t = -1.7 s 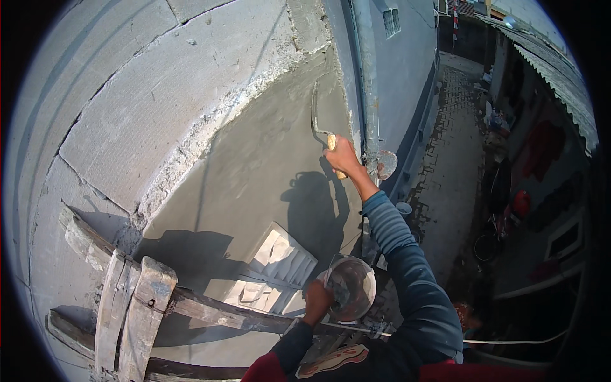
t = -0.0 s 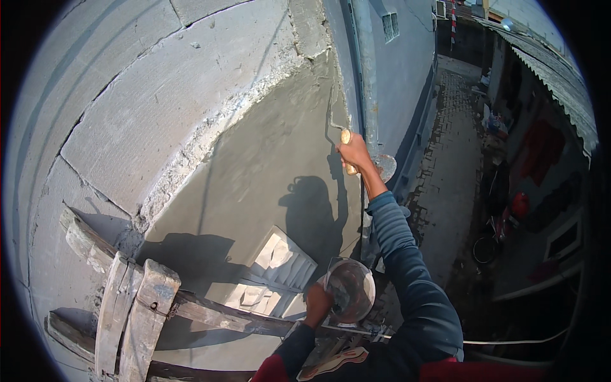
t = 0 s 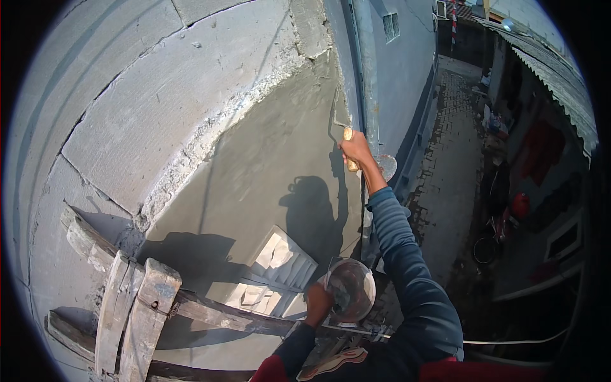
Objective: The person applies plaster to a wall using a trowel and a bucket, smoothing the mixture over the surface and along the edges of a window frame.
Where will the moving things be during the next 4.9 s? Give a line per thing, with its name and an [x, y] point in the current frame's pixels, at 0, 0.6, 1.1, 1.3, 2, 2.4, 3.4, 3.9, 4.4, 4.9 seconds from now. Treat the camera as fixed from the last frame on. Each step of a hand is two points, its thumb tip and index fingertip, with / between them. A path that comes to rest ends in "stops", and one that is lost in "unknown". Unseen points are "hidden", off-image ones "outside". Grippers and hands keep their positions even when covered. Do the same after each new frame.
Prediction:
pointed trowel with wooden handle: [335, 118] [323, 97] [337, 97] [338, 113] [332, 126] [330, 85] [306, 130] [338, 86] [331, 115] [302, 143]
right hand: [337, 141]/[340, 140] [334, 126]/[337, 122] [350, 115]/[355, 109] [348, 131]/[354, 125] [333, 142]/[333, 143] [335, 108]/[340, 105] [327, 148]/[331, 143] [349, 105]/[352, 102] [339, 135]/[344, 130] [322, 160]/[327, 154]

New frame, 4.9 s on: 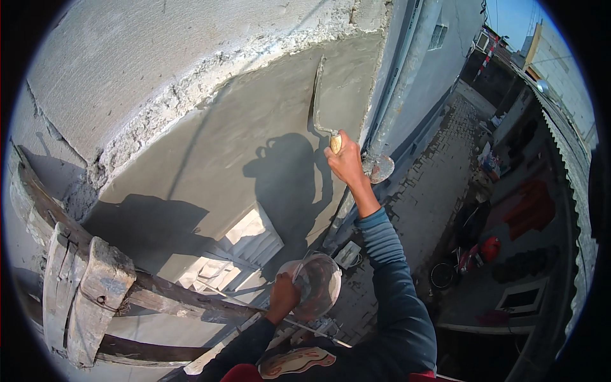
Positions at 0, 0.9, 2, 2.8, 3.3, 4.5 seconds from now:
pointed trowel with wooden handle: [317, 119] [361, 124] [288, 152] [300, 137] [269, 138] [378, 329]
left hand: [298, 284]/[289, 277] [300, 283]/[291, 277] [307, 277]/[294, 271] [305, 276]/[296, 272] [307, 276]/[297, 270] [304, 267]/[300, 263]
right hand: [333, 144]/[340, 140] [354, 147]/[357, 145] [298, 180]/[307, 174] [300, 170]/[307, 165] [277, 170]/[287, 167] [364, 344]/[370, 344]

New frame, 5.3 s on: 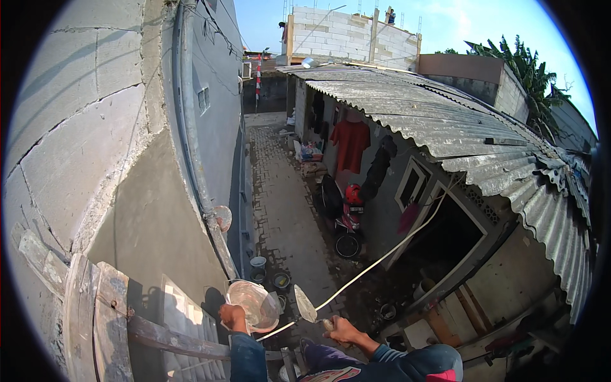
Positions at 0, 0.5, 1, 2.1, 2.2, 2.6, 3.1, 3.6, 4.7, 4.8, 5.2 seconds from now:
pointed trowel with wooden handle: [310, 315] [293, 312] [283, 308] [298, 293] [298, 293] [301, 288] [290, 284] [296, 281] [279, 310] [274, 315] [268, 303]
small plaster bucket with wire handle: [253, 307] [252, 307] [254, 312] [246, 299] [246, 296] [249, 284] [258, 301] [258, 299] [263, 292] [261, 293] [249, 280]
left hand: [234, 306]/[229, 307] [234, 306]/[227, 308] [236, 314]/[229, 315] [231, 308]/[225, 307] [231, 304]/[224, 303] [230, 288]/[222, 288] [235, 298]/[229, 298] [238, 295]/[232, 290] [248, 284]/[239, 279] [248, 285]/[241, 279] [227, 277]/[220, 281]
right hand: [324, 332]/[331, 322] [306, 320]/[312, 312] [304, 314]/[306, 304] [314, 305]/[321, 297] [314, 305]/[321, 297] [316, 301]/[323, 291] [308, 298]/[308, 296] [310, 298]/[308, 294] [304, 305]/[301, 300] [300, 310]/[296, 304] [288, 314]/[290, 315]

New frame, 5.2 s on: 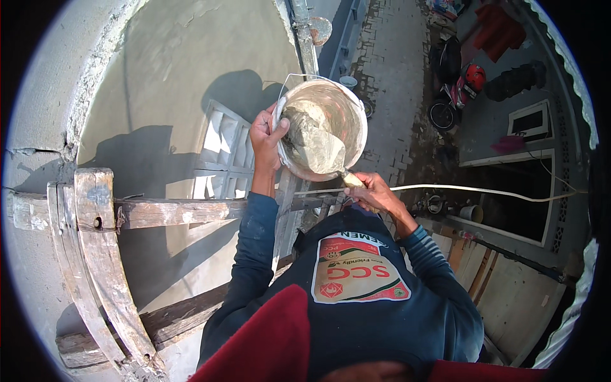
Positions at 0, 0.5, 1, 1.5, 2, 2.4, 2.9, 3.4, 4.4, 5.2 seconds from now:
pointed trowel with wooden handle: [331, 162] [349, 127] [314, 62] [239, 48] outside outside [198, 54] [213, 26] [204, 44] [179, 80]
small plaster bucket with wire handle: [320, 130] [314, 145] [315, 153] [315, 152] [313, 153] [317, 152] [318, 151] [315, 160] [316, 154] [316, 164]
left hand: [292, 118]/[281, 121] [291, 139]/[284, 135] [298, 156]/[285, 161] [298, 154]/[288, 159] [299, 157]/[289, 162] [303, 158]/[292, 162] [301, 159]/[290, 161] [302, 158]/[292, 161] [303, 155]/[294, 158] [302, 160]/[292, 163]
right hand: [347, 188]/[348, 188] [359, 161]/[362, 156] [332, 95]/[331, 90] [262, 80]/[260, 77] [255, 14]/[255, 10] [231, 18]/[241, 9] [219, 81]/[227, 61] [218, 55]/[228, 40] [215, 74]/[223, 66] [201, 96]/[204, 86]

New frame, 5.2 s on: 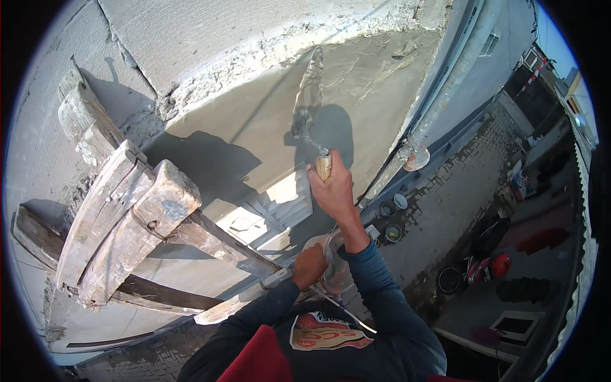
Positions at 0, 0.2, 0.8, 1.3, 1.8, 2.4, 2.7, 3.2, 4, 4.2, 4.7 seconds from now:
pointed trowel with wooden handle: [304, 127] [299, 100] [258, 163] [242, 182] [286, 126] [244, 187] [303, 143] [259, 172] [239, 175] [247, 204] [247, 190]
right hand: [308, 160]/[318, 153] [305, 137]/[316, 127] [277, 191]/[287, 181] [273, 202]/[273, 188] [293, 163]/[301, 158] [272, 206]/[274, 194] [294, 174]/[303, 171] [275, 206]/[281, 188] [268, 195]/[272, 195] [274, 222]/[280, 215] [273, 211]/[279, 202]

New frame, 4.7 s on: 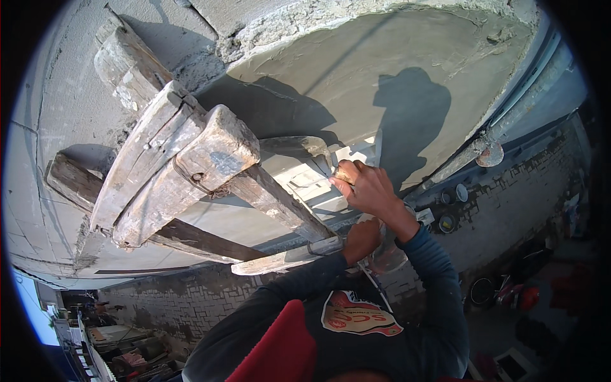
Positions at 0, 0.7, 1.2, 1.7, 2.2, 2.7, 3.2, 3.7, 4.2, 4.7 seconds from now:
pointed trowel with wooden handle: [313, 149] [310, 162] [308, 158] [359, 99] [308, 158] [459, 91] [423, 68] [303, 134] [308, 147] [332, 99]
small plaster bucket with wire handle: [388, 248] [386, 239] [388, 243] [380, 241] [393, 239] [387, 237] [388, 240] [392, 235] [392, 239] [376, 241]
right hand: [336, 176]/[345, 167] [336, 188]/[346, 186] [324, 182]/[334, 175] [367, 137]/[366, 147] [324, 189]/[332, 181] [454, 118]/[442, 119] [445, 91]/[431, 111] [326, 163]/[336, 165] [326, 180]/[331, 168] [354, 132]/[351, 125]

